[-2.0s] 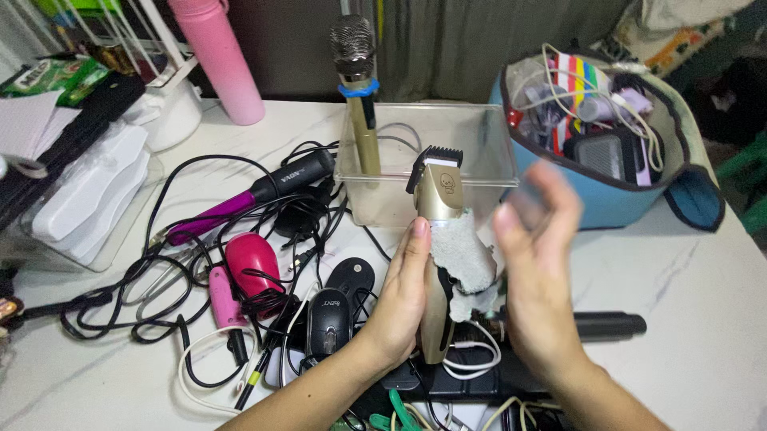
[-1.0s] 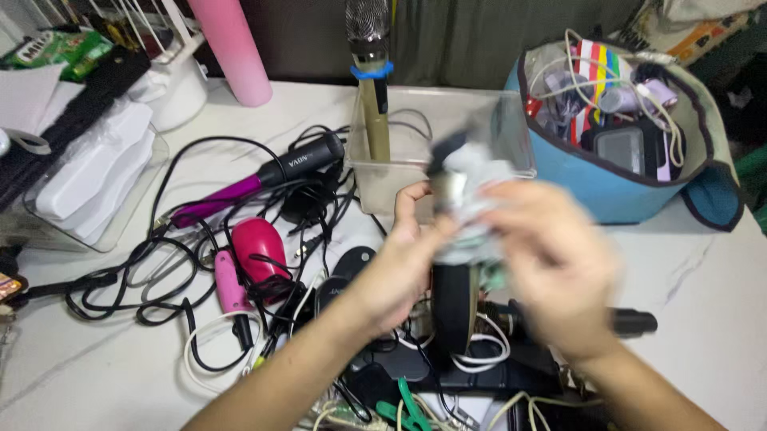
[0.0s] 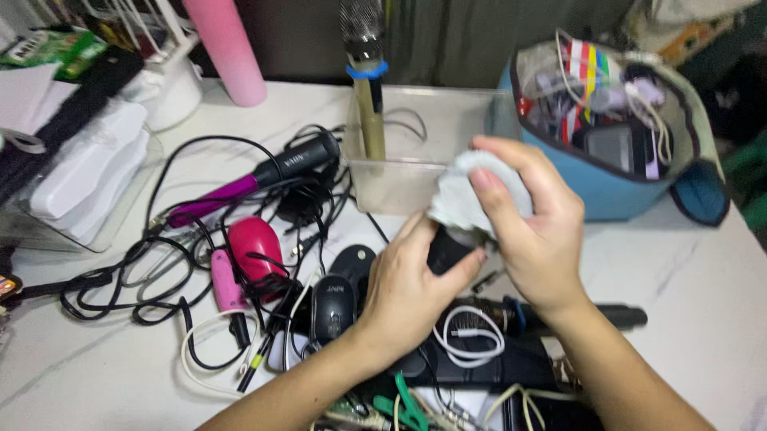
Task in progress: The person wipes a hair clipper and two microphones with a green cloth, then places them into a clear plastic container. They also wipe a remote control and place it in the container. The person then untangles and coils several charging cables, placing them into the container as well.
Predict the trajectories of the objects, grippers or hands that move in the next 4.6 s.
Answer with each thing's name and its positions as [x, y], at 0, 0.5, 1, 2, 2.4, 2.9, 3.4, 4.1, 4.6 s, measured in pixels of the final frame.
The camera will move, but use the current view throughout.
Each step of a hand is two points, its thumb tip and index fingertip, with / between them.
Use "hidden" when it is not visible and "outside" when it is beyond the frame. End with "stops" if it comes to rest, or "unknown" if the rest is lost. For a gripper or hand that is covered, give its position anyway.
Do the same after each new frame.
gold and black hair clipper: [453, 249] [476, 247] [415, 184] [411, 198] hidden [425, 97] [419, 111] [418, 116] [407, 112]
green and grey cloth: [470, 195] [491, 176] [441, 220] [468, 235] [503, 196] [562, 210] [558, 212] [561, 275] [543, 311]
left hand: [481, 258]/[455, 207] [498, 278]/[473, 221] [393, 190]/[450, 172] [404, 169]/[381, 147] [404, 62]/[398, 20] [433, 76]/[432, 39] [397, 88]/[410, 52] [394, 89]/[397, 63] unknown
right hand: [475, 181]/[480, 147] [529, 153]/[509, 144] [424, 225]/[437, 162] [456, 264]/[474, 210] [486, 214]/[489, 185] [541, 215]/[537, 193] [533, 224]/[529, 215] [566, 296]/[550, 272] [572, 348]/[545, 302]

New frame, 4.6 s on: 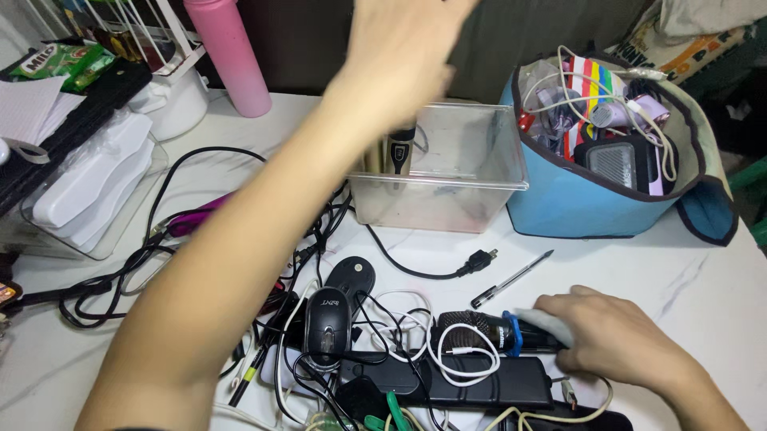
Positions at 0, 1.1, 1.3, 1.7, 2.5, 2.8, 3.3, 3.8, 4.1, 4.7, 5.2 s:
green and grey cloth: [545, 324] [454, 216] [524, 215] [478, 195] [468, 229] [478, 219] [496, 243] [530, 177] [509, 251] [483, 345] [467, 231]
black microphone with blue ring: [531, 334] [479, 316] [487, 314] [479, 297] [480, 334] [493, 309] [442, 252] [456, 288] [448, 261] [430, 328] [392, 151]
right hand: [574, 364]/[548, 315] [453, 197]/[474, 193] [487, 163]/[479, 177] [540, 224]/[452, 186] [505, 309]/[445, 223] [506, 280]/[472, 208] [455, 304]/[468, 242] [556, 187]/[522, 181] [549, 271]/[509, 267] [459, 383]/[443, 352] [449, 261]/[455, 216]

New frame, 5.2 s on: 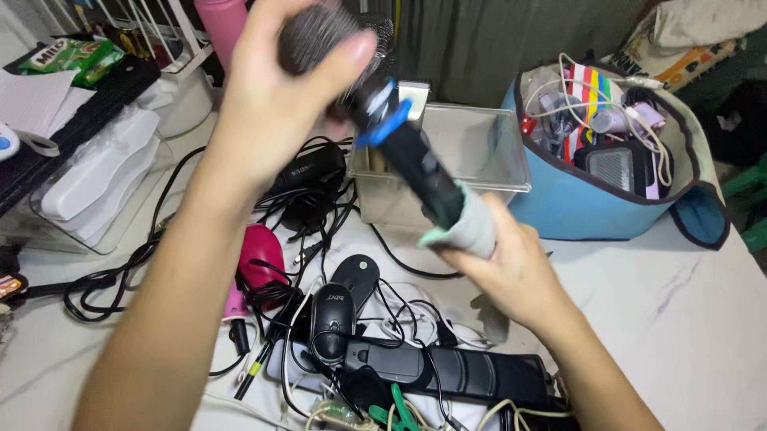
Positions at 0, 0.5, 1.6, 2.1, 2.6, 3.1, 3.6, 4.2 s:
green and grey cloth: [471, 230] [646, 199] [489, 177] [499, 193] [428, 148] [436, 163] [454, 155] [447, 196]
black microphone with blue ring: [405, 150] hidden [377, 126] [382, 125] [387, 116] [384, 135] stops
gold microphone with blue ring: [375, 159] [375, 159] hidden [446, 117] [420, 76] [406, 90] [396, 93] [416, 115]
right hand: [454, 259]/[460, 216] [641, 180]/[654, 151] [453, 125]/[470, 89] [477, 169]/[461, 155] [408, 115]/[416, 113] [402, 107]/[407, 105] [399, 124]/[403, 118] [406, 156]/[421, 125]

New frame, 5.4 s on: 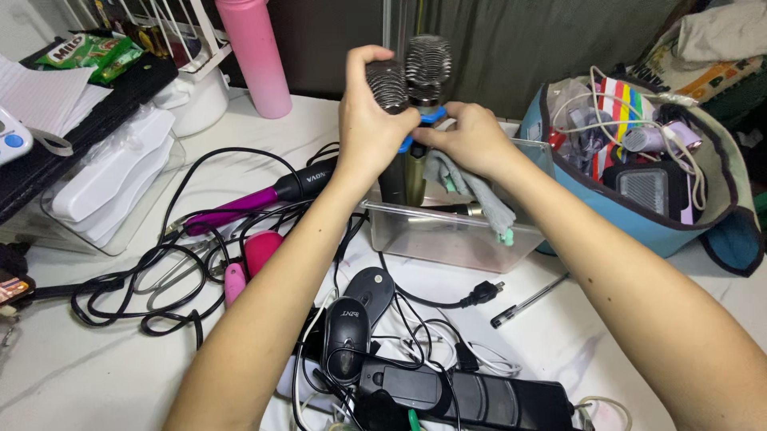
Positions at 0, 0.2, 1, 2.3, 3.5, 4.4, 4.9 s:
gold and black hair clipper: [461, 211] [461, 211] [463, 205] [454, 154] [478, 163] stops
green and grey cloth: [473, 192] [477, 191] hidden [481, 159] [653, 269] [525, 171] [487, 175]
black microphone with blue ring: [392, 162] [398, 164] [396, 164] [403, 167] [407, 173] stops
gold microphone with blue ring: [421, 126] [410, 107] [426, 123] [424, 161] [430, 152] stops
black remote control: [458, 395] [458, 395] [458, 395] [458, 395] [404, 379] [463, 337] [487, 302]
left hand: [414, 111]/[383, 55] [411, 103]/[369, 33] [405, 104]/[394, 36] [432, 108]/[371, 12] outside/[507, 382] [483, 250]/[518, 245] [466, 225]/[512, 253]
right hand: [417, 139]/[430, 127] [413, 150]/[425, 118] [494, 213]/[496, 188] [451, 138]/[452, 94] [642, 193]/[667, 132] [471, 257]/[464, 220] [515, 219]/[513, 179]

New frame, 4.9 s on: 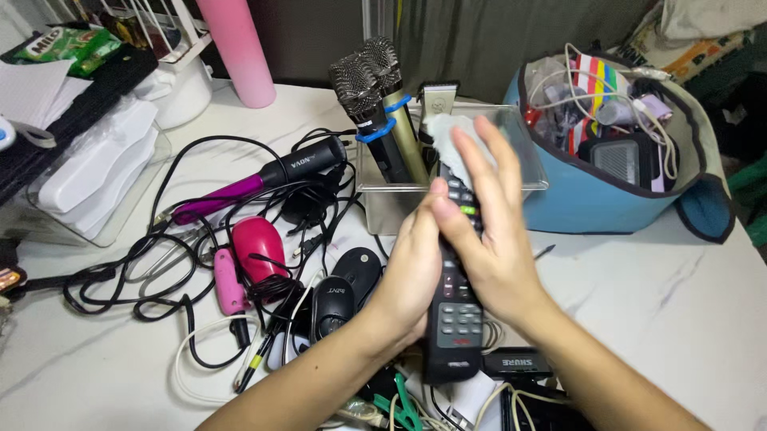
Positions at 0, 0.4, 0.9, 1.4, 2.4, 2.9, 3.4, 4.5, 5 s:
green and grey cloth: [451, 139] [627, 142] [429, 187] [436, 269] [553, 196] [448, 175] [435, 165] [433, 155] [442, 134]
gold microphone with blue ring: [400, 117] [400, 117] [400, 117] [400, 117] [400, 117] [397, 112] [394, 108] [391, 59] [389, 53]
black remote control: [458, 261] [454, 253] [438, 267] [395, 176] [442, 128] [438, 125] [430, 110] [400, 126] [456, 168]
left hand: [432, 186]/[478, 212] [419, 184]/[475, 199] [399, 183]/[432, 162] [345, 153]/[412, 139] [449, 113]/[428, 61] [426, 96]/[395, 42] [394, 125]/[350, 76] [383, 88]/[337, 49] [371, 87]/[297, 50]
right hand: [478, 179]/[475, 142] [659, 116]/[587, 86] [444, 234]/[438, 180] [426, 273]/[434, 211] [584, 163]/[567, 161] [441, 161]/[428, 145] [428, 157]/[420, 138] [419, 138]/[424, 131] [435, 118]/[446, 100]

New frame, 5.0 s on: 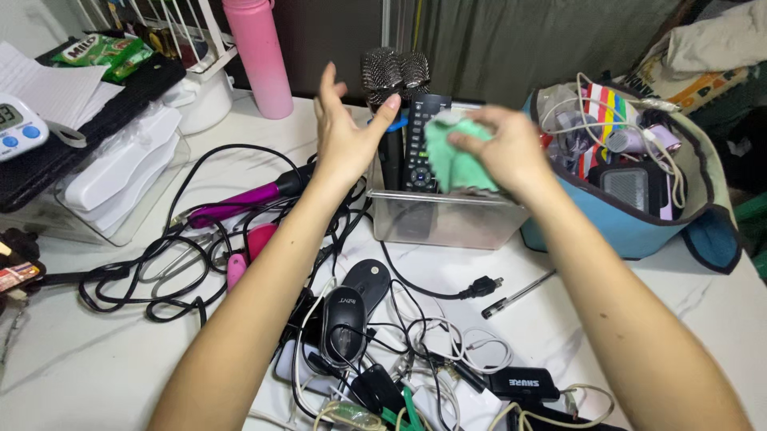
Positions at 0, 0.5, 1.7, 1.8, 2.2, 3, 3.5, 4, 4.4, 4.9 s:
gold and black hair clipper: [451, 181] [451, 181] [451, 181] [451, 181] [451, 181] [451, 181] [440, 187] [447, 187] [434, 169] [431, 141]
green and grey cloth: [458, 153] [433, 81] [475, 96] [476, 94] [547, 148] [571, 363] stops
black microphone with blue ring: [389, 150] [390, 146] [389, 115] [403, 82] [386, 124] [386, 124] [395, 159] [393, 164] [387, 170] [389, 169]
gold microphone with blue ring: [413, 74] [411, 104] [422, 125] [428, 123] [444, 80] [426, 135] [431, 134] [428, 136] [424, 137] [421, 145]
left hand: [395, 105]/[327, 66] [397, 111]/[368, 70] [414, 102]/[367, 25] [423, 106]/[402, 43] [464, 133]/[478, 112] [453, 83]/[450, 32] [460, 90]/[463, 55] [461, 90]/[465, 53] [458, 89]/[460, 51] [457, 89]/[459, 50]
right hand: [454, 138]/[465, 122] [406, 71]/[445, 58] [433, 87]/[459, 52] [437, 85]/[463, 46] [526, 101]/[530, 80] [472, 195]/[449, 177] [469, 193]/[466, 185] [487, 175]/[485, 173] [488, 164]/[492, 151] [466, 130]/[471, 122]

